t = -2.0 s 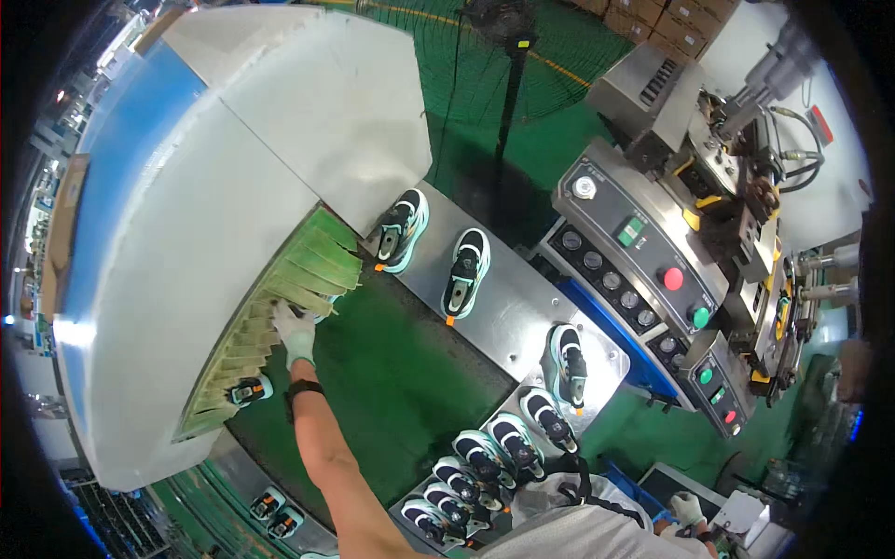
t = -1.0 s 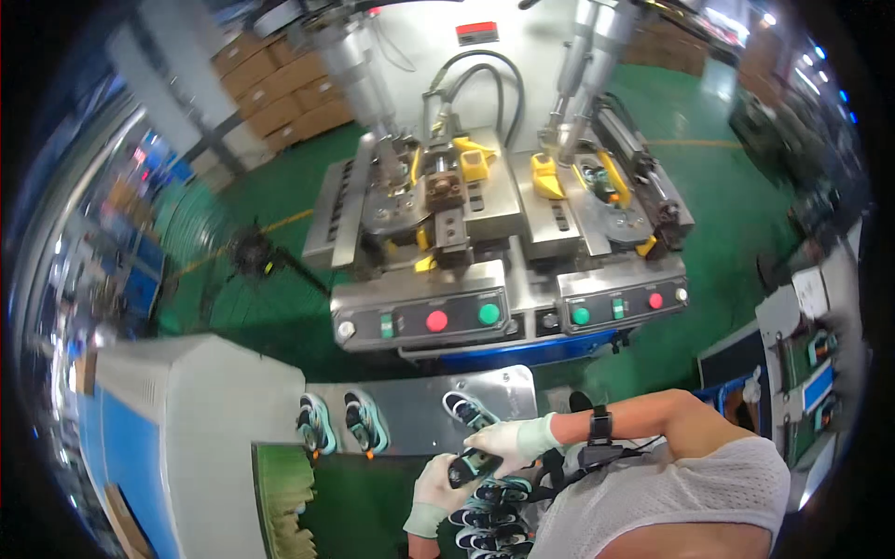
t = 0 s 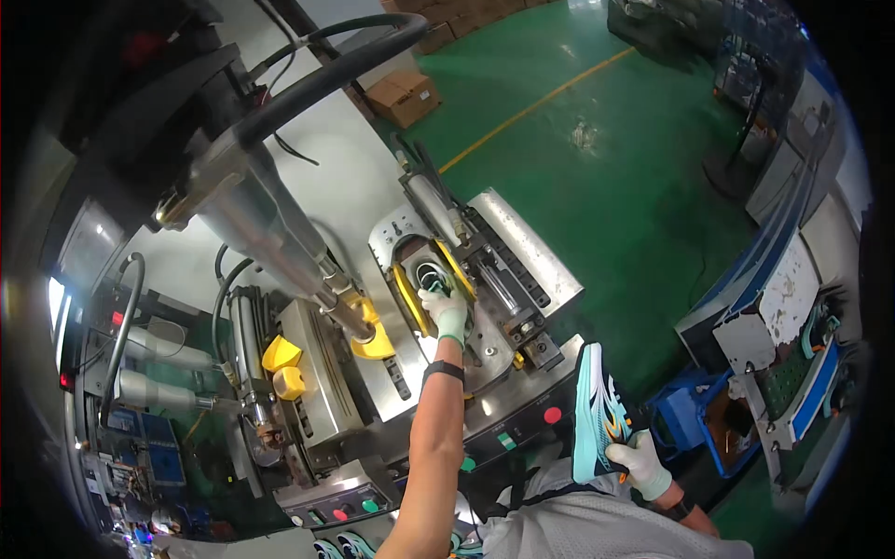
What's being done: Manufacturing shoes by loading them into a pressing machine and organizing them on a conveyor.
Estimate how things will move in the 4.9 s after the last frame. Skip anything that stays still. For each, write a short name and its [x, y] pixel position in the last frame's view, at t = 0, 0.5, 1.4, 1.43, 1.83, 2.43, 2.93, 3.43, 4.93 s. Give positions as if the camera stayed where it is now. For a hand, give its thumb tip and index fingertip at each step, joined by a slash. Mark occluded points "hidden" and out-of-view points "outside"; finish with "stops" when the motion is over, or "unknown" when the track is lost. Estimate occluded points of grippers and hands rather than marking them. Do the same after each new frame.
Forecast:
black and mint sneaker: [601, 415] [503, 351] [440, 261] [426, 280] [439, 265] stops
black and mint sneaker: [434, 284] [422, 366] [456, 509] [456, 516] [450, 513] [454, 504] [436, 514] [438, 522] [438, 522]
black and mint sneaker: hidden hidden hidden hidden outside outside outside outside [430, 467]
black and mint sneaker: hidden hidden [272, 405] [272, 405] [272, 405] [272, 405] [272, 405] [272, 405] [296, 400]
left hand: [453, 289]/[421, 288] [418, 390]/[400, 376] [475, 516]/[454, 523] [477, 514]/[454, 522] [479, 520]/[458, 523] outside outside outside [307, 395]/[289, 398]
right hand: [608, 450]/[605, 411] [526, 377]/[521, 357] [435, 287]/[442, 274] [433, 301]/[436, 281] [494, 449]/[454, 439] [470, 505]/[461, 489] [483, 511]/[466, 489] [545, 517]/[542, 492] [463, 486]/[447, 446]

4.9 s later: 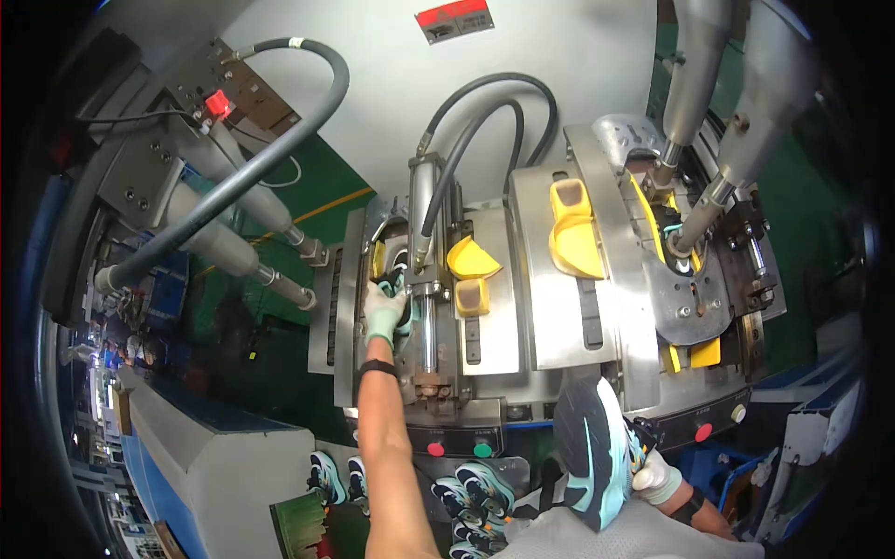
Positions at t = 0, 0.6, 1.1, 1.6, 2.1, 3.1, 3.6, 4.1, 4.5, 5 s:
black and mint sneaker: [598, 450] [381, 365] [404, 267] [372, 339] [353, 369] hidden hidden hidden hidden hidden
black and mint sneaker: [396, 291] [404, 497] [464, 552] [466, 553] outside [479, 555] [692, 548] hidden hidden hidden
black and mint sneaker: [358, 478] [358, 478] [358, 478] [358, 478] [358, 478] outside outside hidden hidden hidden
left hand: [407, 289]/[378, 282] [412, 509]/[391, 503] [474, 550]/[460, 557] [474, 554]/outside outside [476, 558]/[462, 550] [671, 546]/[669, 525] unknown
right hand: [633, 483]/[601, 426] [401, 348]/[399, 341] [410, 267]/[423, 254] [387, 342]/[390, 305] [432, 474]/[414, 443] outside/[531, 558] outside/[712, 557] unknown

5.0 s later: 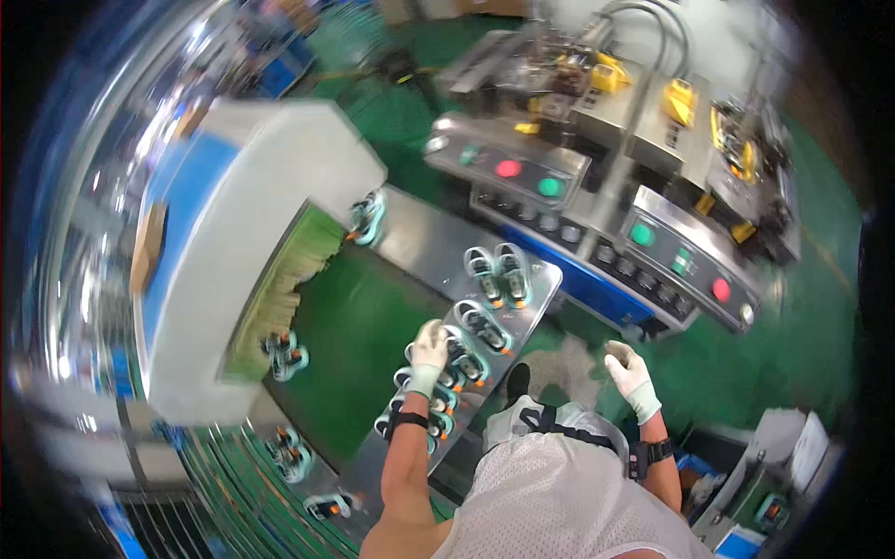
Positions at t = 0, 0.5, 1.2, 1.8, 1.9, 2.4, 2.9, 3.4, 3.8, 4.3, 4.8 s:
black and mint sneaker: [733, 145] [733, 145] [733, 145] [733, 145] [733, 145] [717, 170] [698, 179] [493, 329] [462, 349] [443, 344] [448, 351]
black and mint sneaker: [289, 363] [299, 350] [354, 325] [677, 261] [718, 279] [763, 325] [757, 200] [728, 174] [720, 152] [720, 152] hidden
left hand: [451, 328]/[449, 322] [310, 363]/[289, 369] [365, 337]/[365, 337] [673, 178]/[680, 152] [704, 167]/[701, 143] [716, 187]/[702, 161] [678, 189]/[667, 173] [472, 354]/[450, 349] [458, 370]/[442, 371] [436, 366]/[433, 365] [450, 377]/[423, 359]
right hand: [614, 358]/[616, 343] [622, 368]/[624, 366] [447, 333]/[451, 315] [671, 304]/[658, 295] [706, 308]/[693, 297] [735, 356]/[733, 346] [755, 216]/[749, 215] [721, 173]/[735, 178] [680, 204]/[691, 175] [600, 299]/[615, 264] [532, 355]/[539, 332]

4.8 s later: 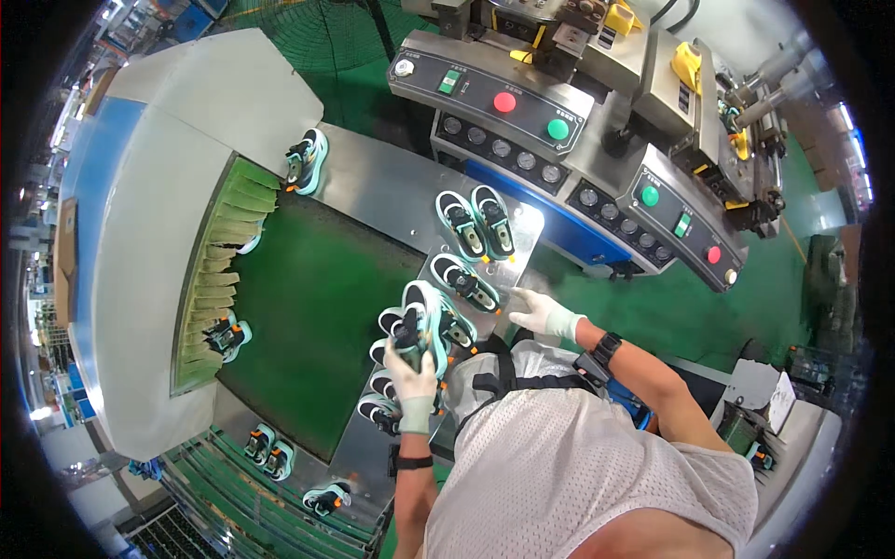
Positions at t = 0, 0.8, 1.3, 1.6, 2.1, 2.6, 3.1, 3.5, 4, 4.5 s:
black and mint sneaker: [420, 327] [410, 320] [412, 309] [410, 313] [420, 315] [354, 236] [342, 214] [351, 205] [360, 196] [604, 297]
black and mint sneaker: [306, 161] [306, 161] [306, 161] [306, 161] [306, 161] [306, 161] [310, 159] [320, 172] [436, 178] [675, 343]
left hand: [424, 355]/[389, 339] [416, 328]/[375, 322] [402, 313]/[366, 306] [415, 312]/[377, 300] [430, 318]/[393, 306] [381, 254]/[358, 243] [383, 216]/[362, 203] [382, 219]/[357, 204] [367, 226]/[353, 220] [540, 304]/[539, 293]
right hand: [512, 316]/[514, 287] [580, 360]/[583, 357] [578, 352]/[579, 350] [572, 338]/[575, 337] [579, 341]/[580, 339] [488, 244]/[493, 232] [303, 161]/[330, 140] [337, 169]/[343, 166] [466, 215]/[467, 192] [651, 369]/[659, 345]

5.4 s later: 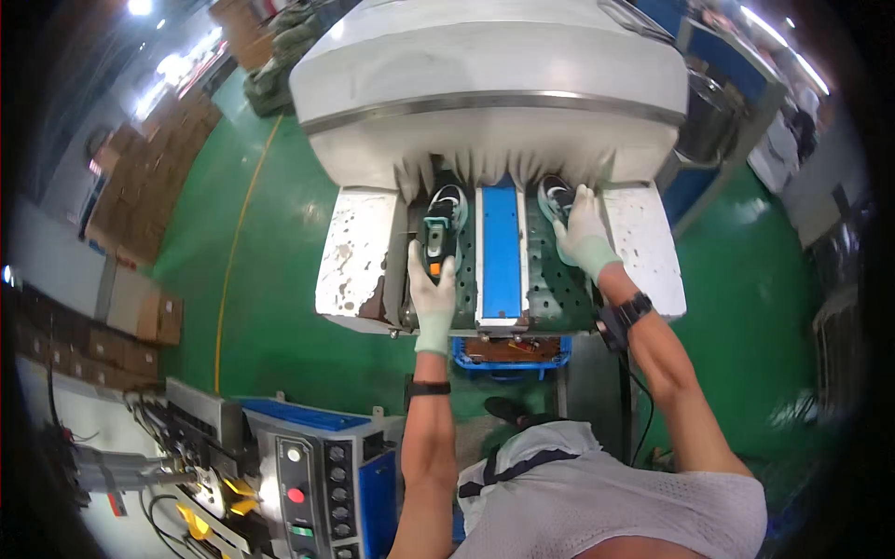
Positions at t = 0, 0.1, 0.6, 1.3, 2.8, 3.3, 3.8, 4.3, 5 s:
black and mint sneaker: [443, 231] [413, 218] [413, 218] [413, 218] [413, 218] [413, 218] [413, 218] hidden hidden
black and mint sneaker: hidden hidden hidden hidden [198, 483] [213, 452] [213, 469] outside outside
black and mint sneaker: [562, 214] [538, 229] [538, 229] [538, 229] [538, 229] hidden hidden hidden hidden
black and mint sneaker: outside outside outside outside [288, 522] [285, 480] [248, 480] [215, 451] [213, 474]
left hand: [446, 266]/[412, 246] [440, 313]/[409, 293] outside outside [237, 530]/[224, 525] [228, 451]/[222, 466] [223, 485]/[224, 481] outside outside
right hand: [554, 222]/[576, 186] [518, 250]/[529, 204] [437, 482]/[416, 483] [412, 543]/[409, 538] [319, 514]/[311, 502] [325, 482]/[318, 467] [281, 473]/[275, 462] [224, 455]/[226, 444] [314, 503]/[289, 508]

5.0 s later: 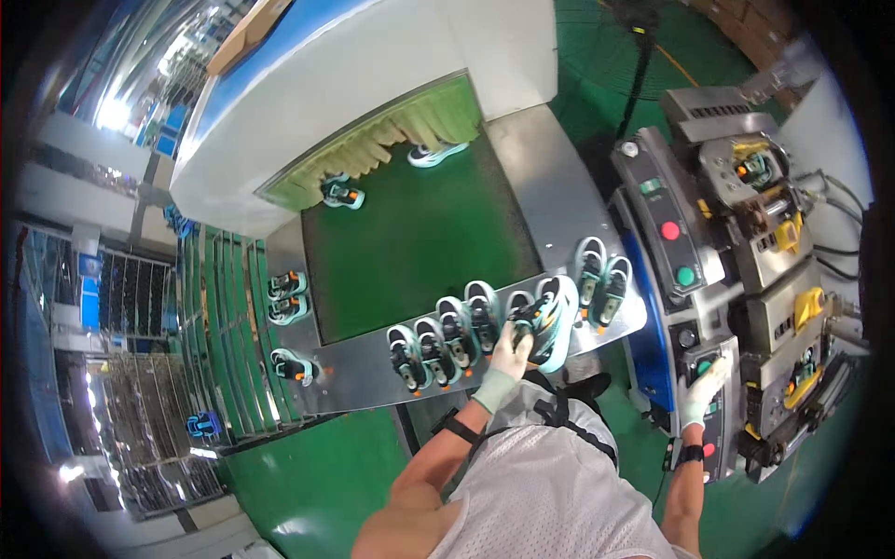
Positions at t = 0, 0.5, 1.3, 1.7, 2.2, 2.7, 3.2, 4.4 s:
black and mint sneaker: [547, 323] [362, 319] [368, 353] [376, 356] [377, 363] [375, 332] [445, 305] [469, 319]
black and mint sneaker: [294, 366] [294, 366] [294, 366] [294, 366] [296, 371] [314, 338] [303, 366] hidden
left hand: [524, 338]/[511, 323] [365, 338]/[343, 332] [379, 360]/[355, 367] [357, 374]/[346, 375] [309, 378]/[306, 389] [316, 347]/[320, 356] [319, 373]/[312, 381] [303, 320]/[296, 331]
right hand: [705, 363]/[730, 349] [656, 351]/[679, 321] [579, 334]/[584, 302] [465, 339]/[458, 306] [395, 390]/[385, 357] [376, 345]/[393, 335] [448, 329]/[455, 312] [459, 347]/[480, 334]

